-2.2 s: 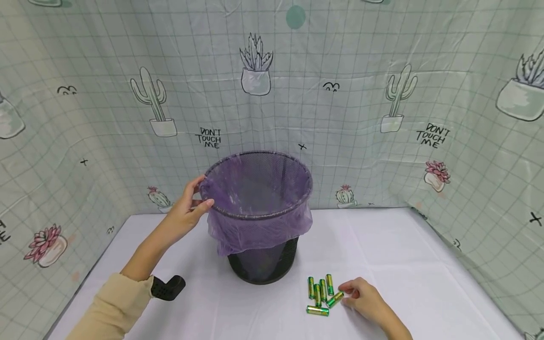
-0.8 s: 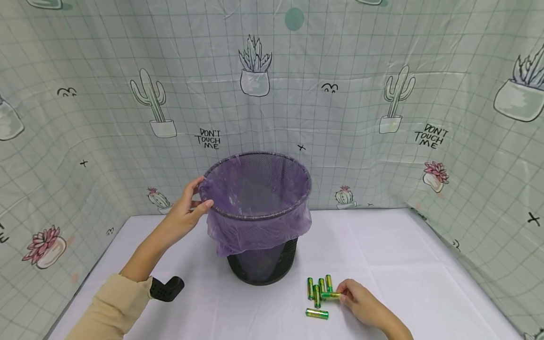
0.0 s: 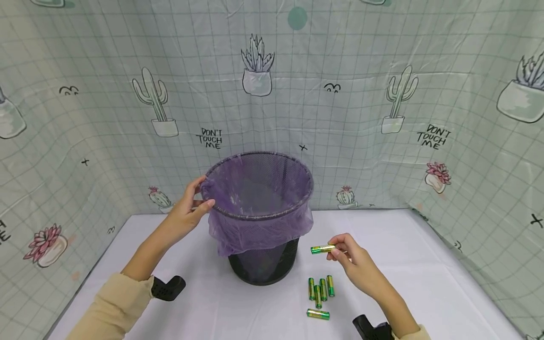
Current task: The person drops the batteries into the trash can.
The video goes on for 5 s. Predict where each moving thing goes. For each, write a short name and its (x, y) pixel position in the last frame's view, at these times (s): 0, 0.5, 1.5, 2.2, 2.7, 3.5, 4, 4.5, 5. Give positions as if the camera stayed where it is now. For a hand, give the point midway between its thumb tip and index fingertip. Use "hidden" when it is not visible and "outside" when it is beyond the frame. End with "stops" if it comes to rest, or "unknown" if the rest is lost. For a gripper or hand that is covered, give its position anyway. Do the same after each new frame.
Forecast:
green and gold battery: (322, 249) (321, 210) (295, 198) hidden hidden hidden hidden hidden hidden
right hand: (331, 246) (333, 209) (300, 195) (304, 197) (321, 210) (329, 252) (331, 270) (331, 279) (327, 282)

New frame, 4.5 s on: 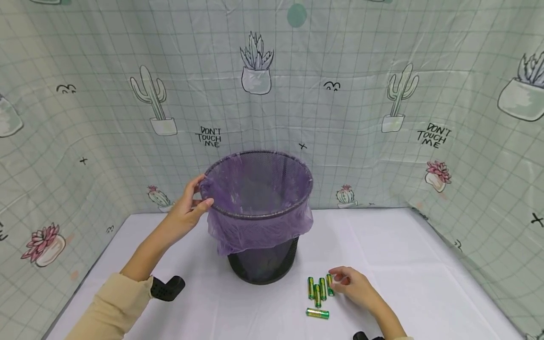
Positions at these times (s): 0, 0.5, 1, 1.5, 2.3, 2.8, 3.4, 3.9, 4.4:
green and gold battery: (330, 284) (328, 286) (330, 289) (327, 285) (327, 283) (324, 263) (322, 223) (312, 199) (297, 193)
right hand: (330, 278) (327, 281) (328, 287) (334, 286) (333, 285) (329, 266) (327, 232) (319, 207) (302, 194)

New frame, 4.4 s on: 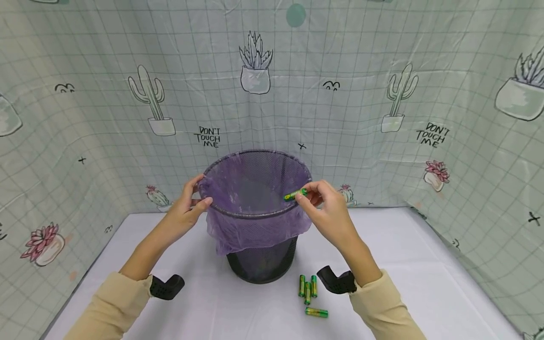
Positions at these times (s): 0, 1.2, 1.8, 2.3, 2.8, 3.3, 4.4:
right hand: (301, 195) (306, 202) (318, 248) (322, 292) (326, 307) (326, 311) (326, 312)

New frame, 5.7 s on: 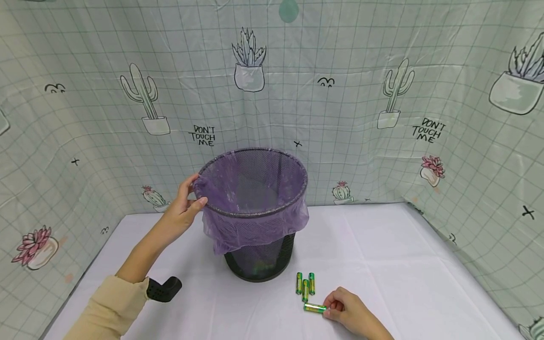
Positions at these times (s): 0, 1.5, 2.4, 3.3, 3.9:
green and gold battery: (314, 308) (316, 293) (316, 240) (292, 189) hidden
right hand: (325, 309) (324, 294) (325, 243) (304, 195) (298, 192)

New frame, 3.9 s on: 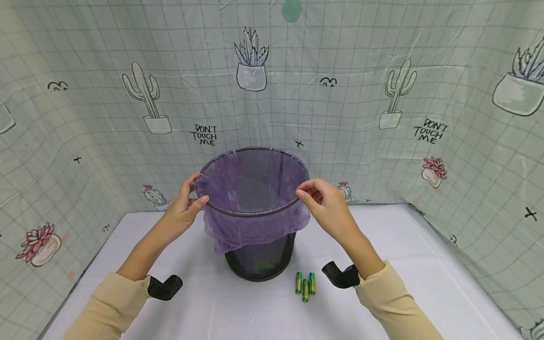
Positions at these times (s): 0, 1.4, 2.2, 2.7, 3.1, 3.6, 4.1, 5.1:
green and gold battery: (312, 283) (312, 283) (314, 282) (309, 283) (309, 284) (311, 278) (318, 241) (280, 184)
green and gold battery: (305, 290) (305, 290) (305, 290) (295, 288) (289, 287) stops
green and gold battery: (298, 282) (298, 282) (298, 282) (290, 281) (284, 280) stops
right hand: (300, 192) (315, 252) (313, 280) (317, 282) (317, 284) (319, 280) (325, 245) (289, 184)

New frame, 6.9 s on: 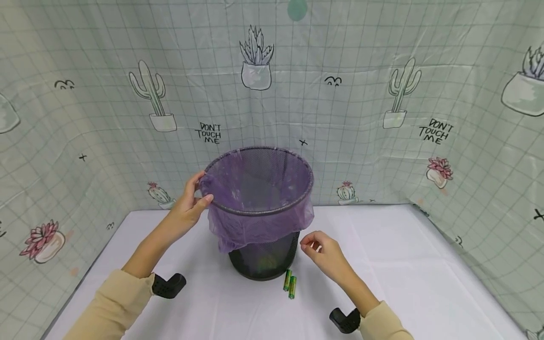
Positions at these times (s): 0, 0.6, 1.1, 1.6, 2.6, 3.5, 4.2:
green and gold battery: (292, 287) (292, 287) (292, 288) (292, 286) (292, 244) (279, 187) hidden
right hand: (304, 244) (293, 280) (296, 286) (298, 291) (293, 248) (280, 189) (292, 187)

